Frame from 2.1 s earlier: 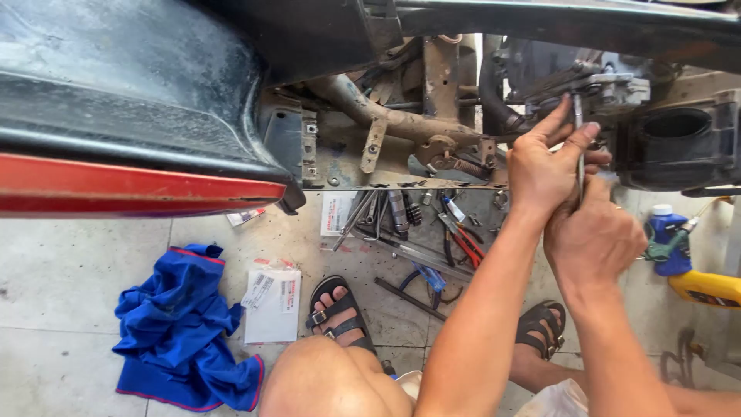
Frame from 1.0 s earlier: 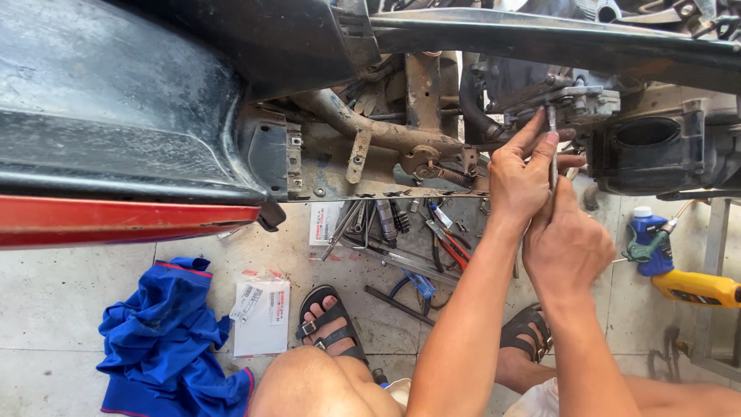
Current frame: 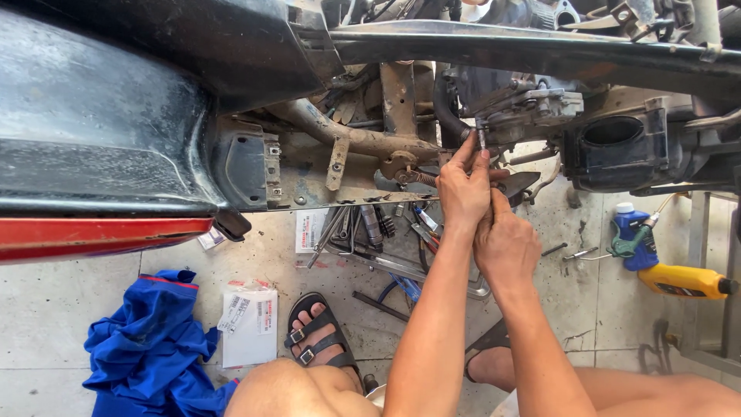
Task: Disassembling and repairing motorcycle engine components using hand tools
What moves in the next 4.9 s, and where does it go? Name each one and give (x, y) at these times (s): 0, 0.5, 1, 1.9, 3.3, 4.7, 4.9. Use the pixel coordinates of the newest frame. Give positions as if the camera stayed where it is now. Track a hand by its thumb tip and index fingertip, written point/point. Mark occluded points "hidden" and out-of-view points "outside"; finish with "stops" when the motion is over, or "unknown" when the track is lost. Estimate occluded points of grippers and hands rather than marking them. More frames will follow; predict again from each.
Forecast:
L-shaped metal socket wrench: (486, 168) (490, 159) (489, 161) (526, 170) (614, 167) (637, 154) (646, 164)
left hand: (483, 157)/(475, 135) (488, 154)/(480, 130) (493, 147)/(478, 118) (498, 145)/(484, 114) (499, 159)/(471, 122) (515, 167)/(494, 141) (522, 166)/(497, 139)
right hand: (485, 202)/(487, 194) (490, 189)/(474, 200) (494, 190)/(478, 204) (525, 196)/(504, 206) (572, 156)/(592, 171) (608, 146)/(609, 148) (618, 148)/(626, 146)

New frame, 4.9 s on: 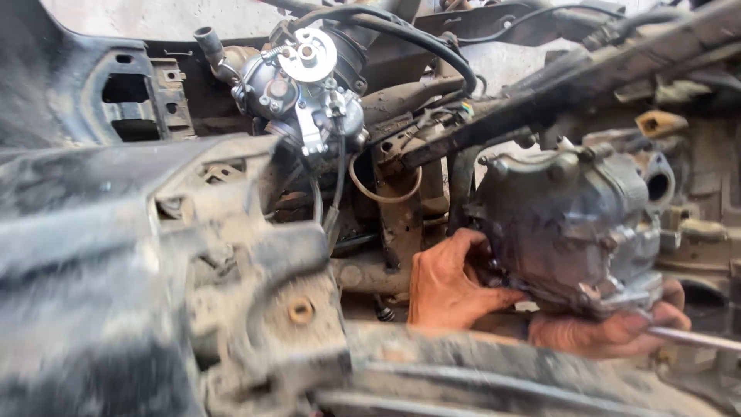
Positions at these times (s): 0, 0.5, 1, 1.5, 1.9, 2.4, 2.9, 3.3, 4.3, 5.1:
L-shaped metal socket wrench: (689, 338) (579, 307) (463, 314) (458, 316) (457, 316) (460, 318) (447, 334) (443, 349) (517, 309) (506, 299)
left hand: (519, 298)/(487, 251) (464, 238)/(436, 226) (485, 327)/(484, 324) (421, 285)/(420, 276) (426, 296)/(421, 284) (429, 301)/(428, 293) (394, 302)/(390, 291) (419, 324)/(412, 308) (504, 266)/(467, 239) (484, 263)/(469, 239)
right hand: (653, 310)/(659, 283) (557, 314)/(556, 349) (476, 334)/(463, 329) (461, 329)/(447, 330) (456, 330)/(445, 334) (461, 337)/(452, 334) (451, 348)/(446, 340) (451, 366)/(446, 358) (566, 367)/(547, 335) (540, 351)/(539, 322)

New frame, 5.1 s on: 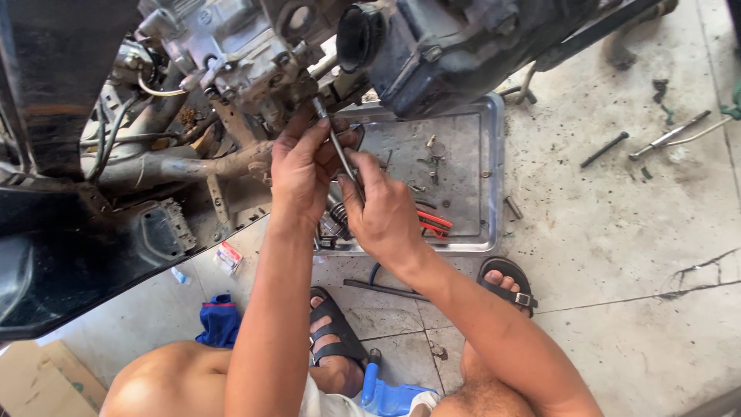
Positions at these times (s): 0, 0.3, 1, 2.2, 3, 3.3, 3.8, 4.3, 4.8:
L-shaped metal socket wrench: (339, 148) (380, 192) (495, 229) (471, 236) (468, 235) (467, 233) (465, 239) (455, 246) (393, 195)
left hand: (322, 125)/(317, 112) (353, 157)/(355, 152) (407, 185)/(414, 177) (421, 201)/(410, 195) (419, 197)/(421, 197) (438, 211)/(435, 205) (428, 221)/(435, 212) (420, 230)/(429, 224) (353, 174)/(358, 162)
right hand: (343, 178)/(342, 154) (394, 219)/(398, 201) (495, 249)/(493, 248) (473, 251)/(472, 248) (469, 252)/(471, 246) (470, 252)/(475, 244) (474, 258)/(477, 244) (483, 261)/(475, 262) (419, 221)/(415, 198)

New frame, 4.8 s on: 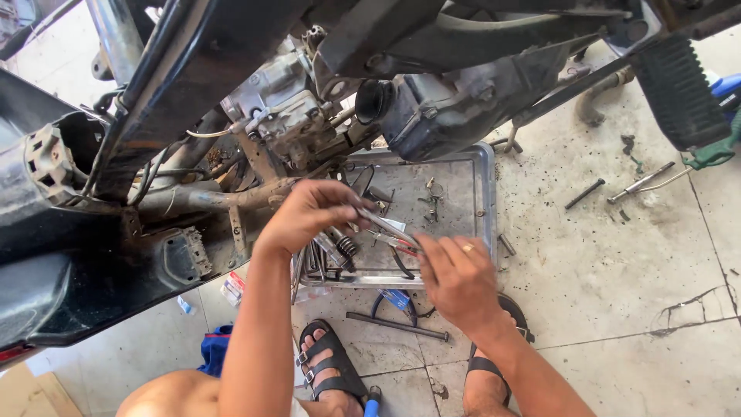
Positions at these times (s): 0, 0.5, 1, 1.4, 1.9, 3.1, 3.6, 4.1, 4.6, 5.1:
L-shaped metal socket wrench: (391, 229) (360, 170) (358, 164) (369, 174) (377, 182) (368, 173) (369, 180) (373, 180) stops
left hand: (356, 211)/(361, 201) (341, 147)/(346, 144) (345, 150)/(353, 159) (361, 152)/(365, 157) (366, 145)/(373, 150) (351, 138)/(368, 132) (368, 146)/(373, 137) (370, 147)/(377, 135) (366, 146)/(376, 127) (361, 147)/(368, 128)
right hand: (413, 252)/(410, 232) (370, 205)/(369, 176) (373, 205)/(358, 167) (376, 182)/(373, 188) (389, 208)/(388, 209) (353, 222)/(392, 188) (346, 237)/(363, 198) (354, 211)/(384, 187) (392, 200)/(390, 210) (363, 216)/(381, 206)

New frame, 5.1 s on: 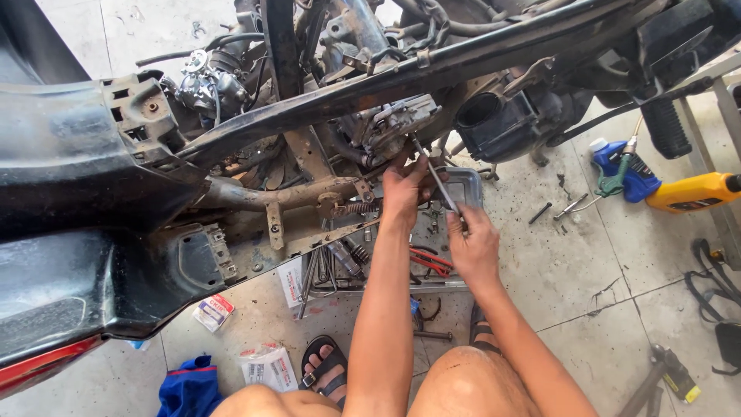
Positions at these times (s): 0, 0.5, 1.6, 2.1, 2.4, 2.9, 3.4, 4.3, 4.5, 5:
L-shaped metal socket wrench: (440, 185) (441, 188) (435, 177) (391, 188) (395, 187) (386, 197) (376, 180) (364, 174) (358, 171) (361, 183)
left hand: (423, 158)/(413, 146) (422, 159)/(414, 144) (437, 168)/(422, 155) (386, 176)/(370, 158) (387, 172)/(371, 153) (377, 181)/(357, 160) (361, 201)/(348, 191) (351, 191)/(343, 196) (347, 185)/(339, 186) (344, 192)/(337, 204)
right hand: (446, 211)/(449, 207) (465, 202)/(459, 196) (442, 192)/(451, 200) (408, 217)/(407, 205) (412, 219)/(408, 201) (396, 226)/(403, 225) (399, 152)/(394, 154) (385, 143)/(378, 151) (381, 143)/(369, 160) (399, 157)/(384, 166)

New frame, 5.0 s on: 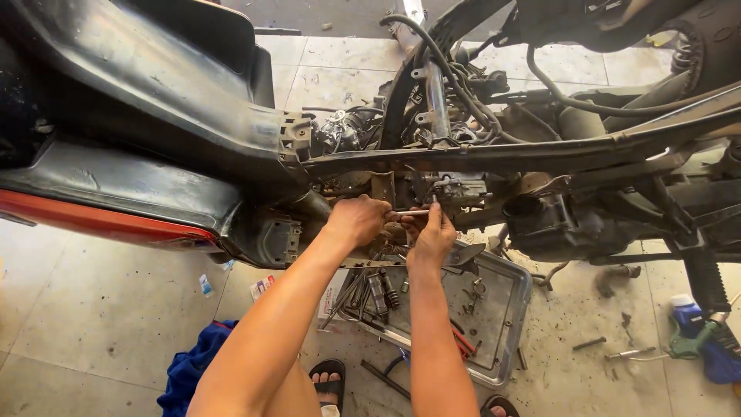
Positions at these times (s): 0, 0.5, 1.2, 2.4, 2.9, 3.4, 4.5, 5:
L-shaped metal socket wrench: (405, 213) (421, 218) (418, 216) (439, 226) (434, 221) (441, 209) (426, 229) (441, 218)
left hand: (389, 214)/(382, 222) (406, 221)/(398, 224) (405, 214)/(381, 226) (420, 223)/(406, 236) (420, 219)/(396, 231) (442, 199)/(434, 194) (410, 240)/(410, 227) (456, 210)/(450, 206)
right hand: (440, 205)/(427, 208) (454, 209)/(441, 212) (445, 209)/(432, 214) (464, 215)/(448, 219) (459, 214)/(446, 218) (462, 212)/(453, 216) (458, 212)/(448, 218) (464, 216)/(462, 216)

